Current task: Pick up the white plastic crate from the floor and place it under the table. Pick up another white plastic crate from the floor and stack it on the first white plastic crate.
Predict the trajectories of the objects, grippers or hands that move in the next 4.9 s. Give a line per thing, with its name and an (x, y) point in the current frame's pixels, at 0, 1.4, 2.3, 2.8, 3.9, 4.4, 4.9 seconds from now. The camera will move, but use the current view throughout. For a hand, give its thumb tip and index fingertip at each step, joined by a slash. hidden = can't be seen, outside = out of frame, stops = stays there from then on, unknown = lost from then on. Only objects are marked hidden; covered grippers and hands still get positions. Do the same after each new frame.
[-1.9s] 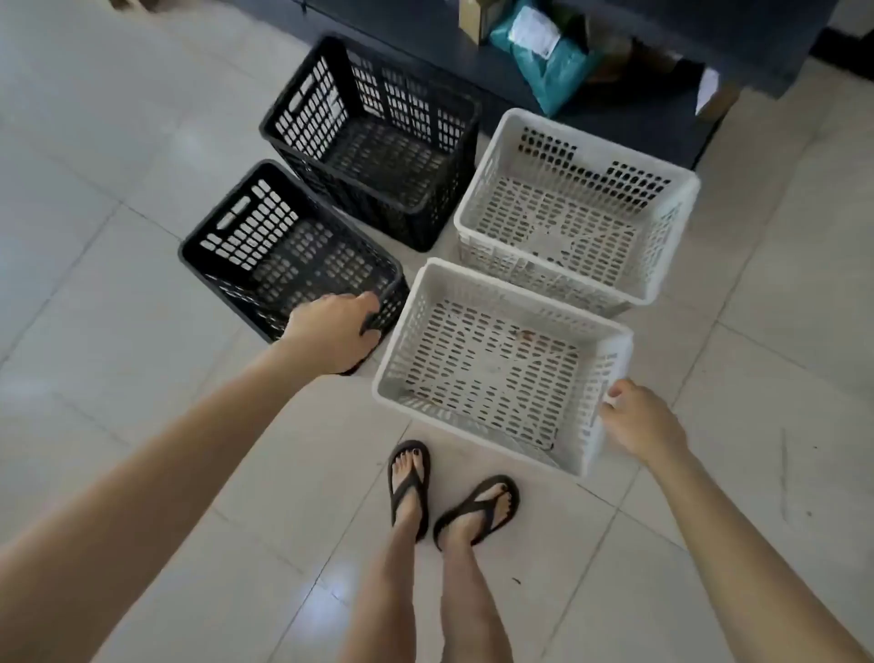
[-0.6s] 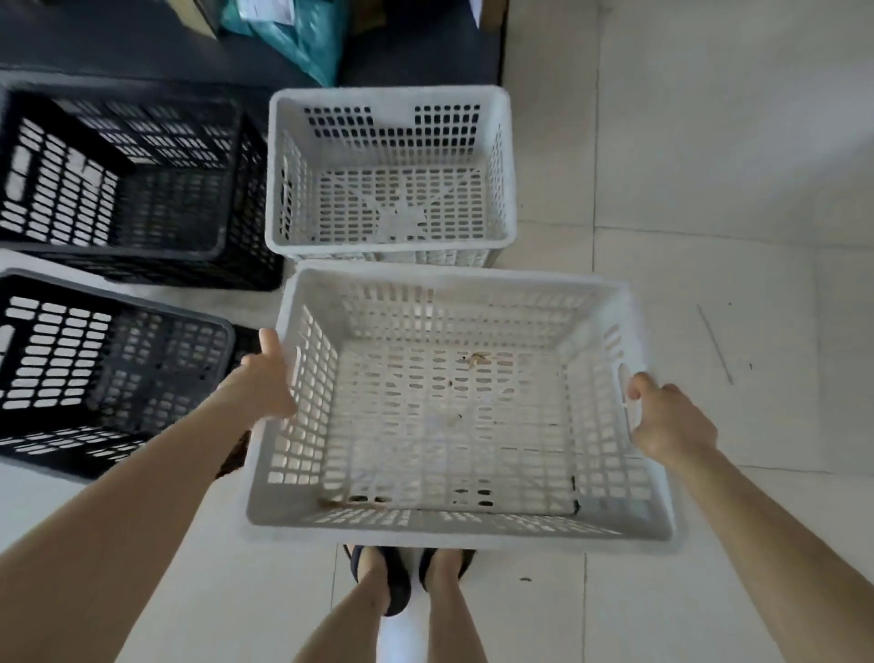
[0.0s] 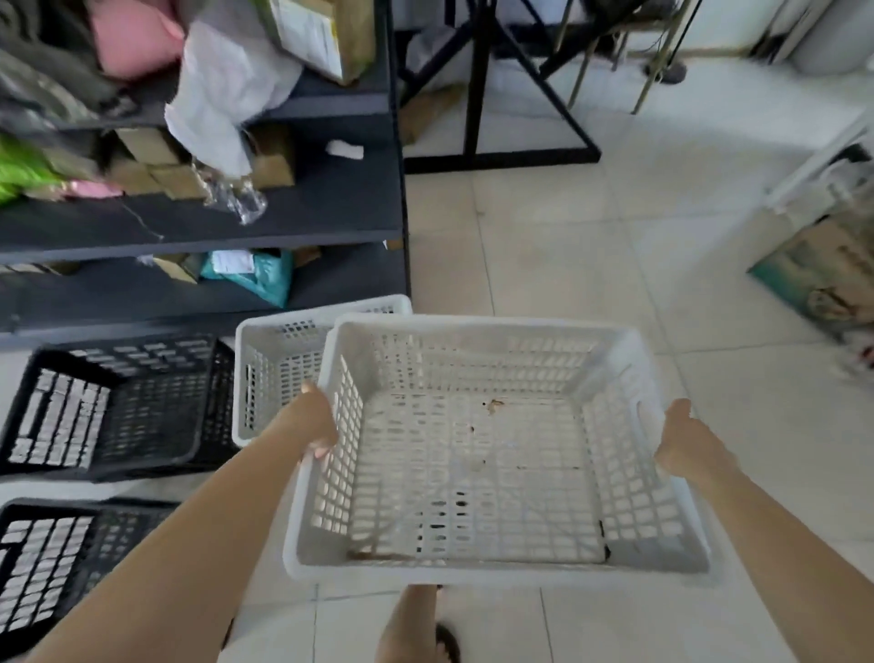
white plastic crate: (489, 451) (556, 145) (538, 168) (529, 177) stops
left hand: (316, 447)/(300, 382) (476, 152)/(462, 146) (475, 175)/(464, 175) (503, 98)/(499, 104) (463, 300)/(415, 306) (213, 405)/(197, 392) (143, 322)/(144, 320)
right hand: (676, 446)/(683, 405) (647, 134)/(650, 132) (605, 164)/(609, 160) (586, 96)/(580, 96) (509, 163)/(462, 152) (394, 274)/(373, 255) (333, 275)/(339, 257)

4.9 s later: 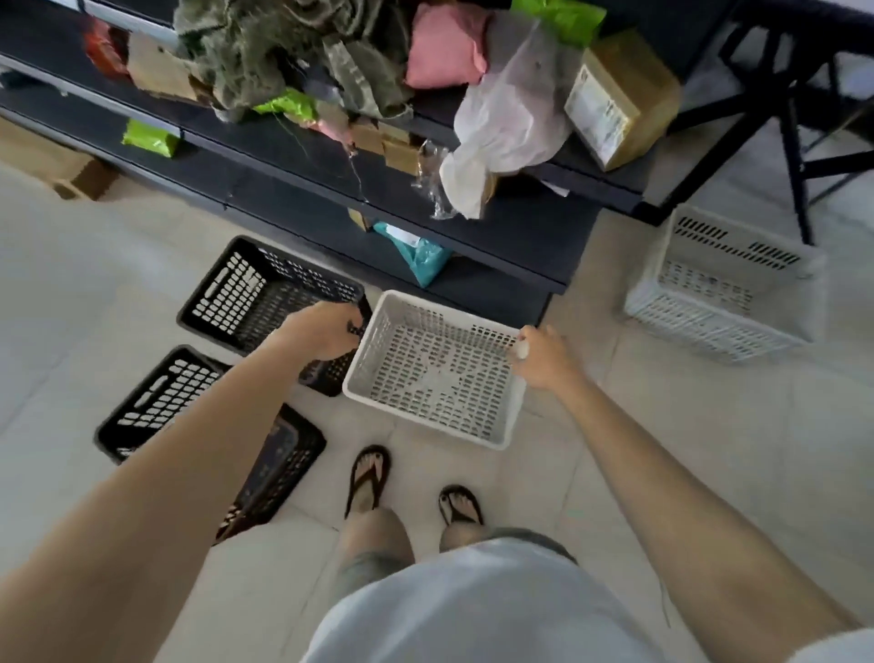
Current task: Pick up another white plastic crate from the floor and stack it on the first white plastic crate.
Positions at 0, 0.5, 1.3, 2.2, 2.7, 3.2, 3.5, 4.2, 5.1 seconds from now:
white plastic crate: (440, 369) (440, 369) (437, 369) (476, 427) (591, 447) (748, 386) (796, 313) (802, 232) (812, 221)
left hand: (357, 337)/(354, 325) (372, 325)/(375, 319) (363, 351)/(367, 337) (398, 345)/(399, 329) (499, 349)/(492, 333) (648, 291)/(639, 289) (695, 241)/(680, 236) (723, 193)/(705, 178) (733, 185)/(723, 175)
right hand: (511, 358)/(520, 338) (500, 373)/(511, 361) (511, 402)/(517, 386) (593, 477)/(617, 436) (762, 533)/(780, 481) outside outside outside outside

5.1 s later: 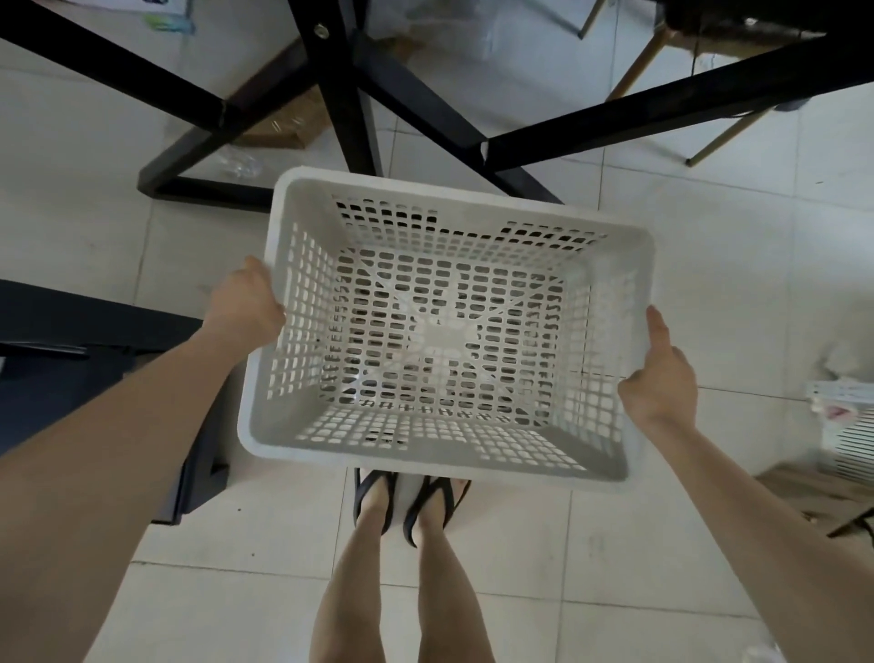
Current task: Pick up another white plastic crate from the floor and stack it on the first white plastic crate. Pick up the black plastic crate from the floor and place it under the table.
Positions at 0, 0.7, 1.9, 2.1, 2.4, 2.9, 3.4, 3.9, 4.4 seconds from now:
left hand: (277, 305)/(258, 282) (271, 306)/(250, 281) (239, 305)/(216, 290) (160, 366)/(156, 347) outside unknown
right hand: (639, 382)/(658, 306) (640, 374)/(656, 296) (608, 357)/(612, 313) (537, 363)/(527, 309) (201, 638)/(172, 560) unknown

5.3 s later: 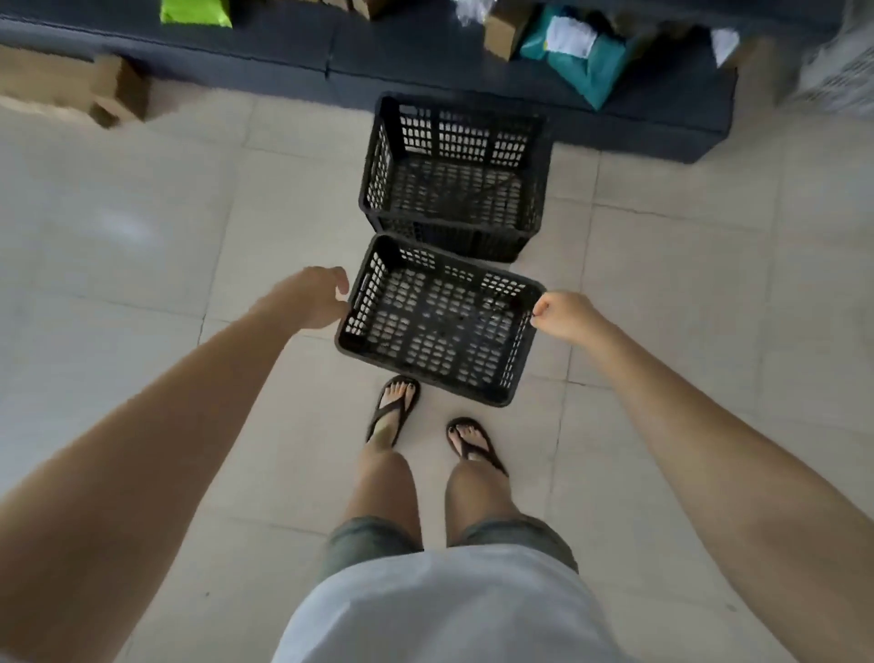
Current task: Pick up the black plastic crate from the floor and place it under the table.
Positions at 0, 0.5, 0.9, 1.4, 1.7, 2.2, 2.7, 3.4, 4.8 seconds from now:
black plastic crate: (441, 320) (441, 320) (432, 333) (469, 341) (552, 332) (808, 284) outside outside outside
left hand: (347, 306)/(343, 294) (365, 287)/(369, 273) (357, 298)/(360, 286) (389, 279)/(396, 275) (468, 257)/(474, 250) (772, 153)/(777, 151) outside outside outside
right hand: (535, 319)/(539, 323) (515, 334)/(521, 331) (515, 352)/(523, 338) (578, 367)/(579, 348) (712, 383)/(716, 357) outside outside outside outside

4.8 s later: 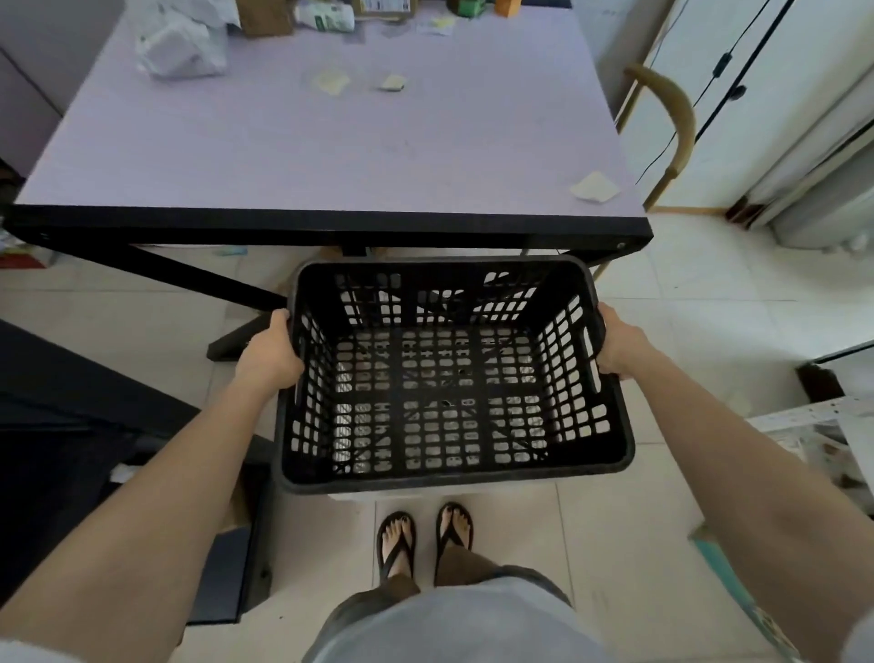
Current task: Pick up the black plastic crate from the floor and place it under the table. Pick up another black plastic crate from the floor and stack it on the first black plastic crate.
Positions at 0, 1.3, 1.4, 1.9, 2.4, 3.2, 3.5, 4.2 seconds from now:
left hand: (301, 353)/(284, 311) (250, 434)/(234, 432) (225, 503)/(215, 509) outside unknown
right hand: (600, 358)/(596, 302) (543, 356)/(535, 325) (505, 364)/(494, 337) outside outside unknown

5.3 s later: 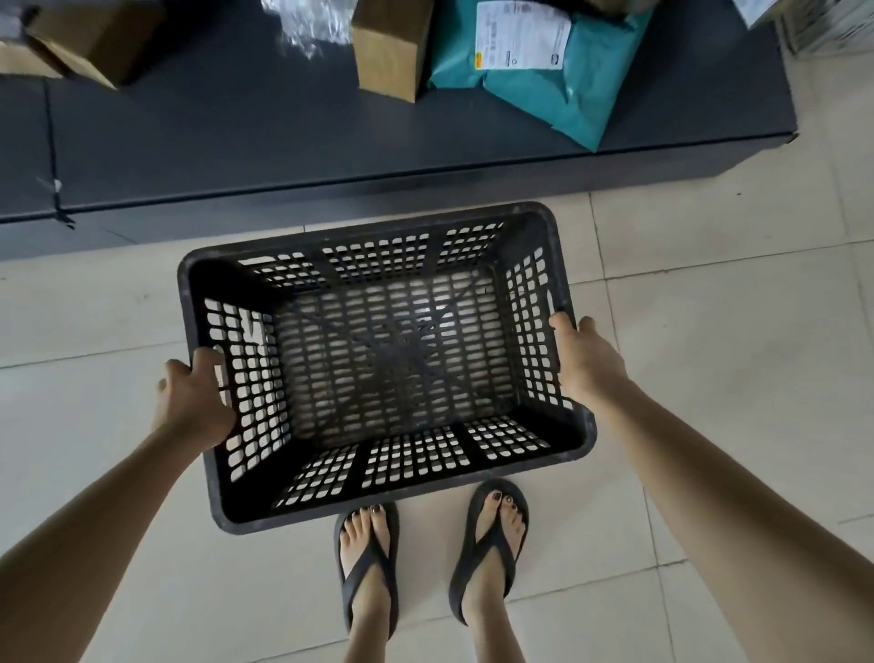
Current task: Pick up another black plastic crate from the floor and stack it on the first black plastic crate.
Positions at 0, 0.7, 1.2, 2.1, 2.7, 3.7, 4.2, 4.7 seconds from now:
black plastic crate: (389, 366) (585, 419) outside outside hidden hidden hidden hidden
left hand: (206, 412)/(214, 361) (408, 380)/(428, 305) unknown
right hand: (573, 364)/(559, 320) outside unknown

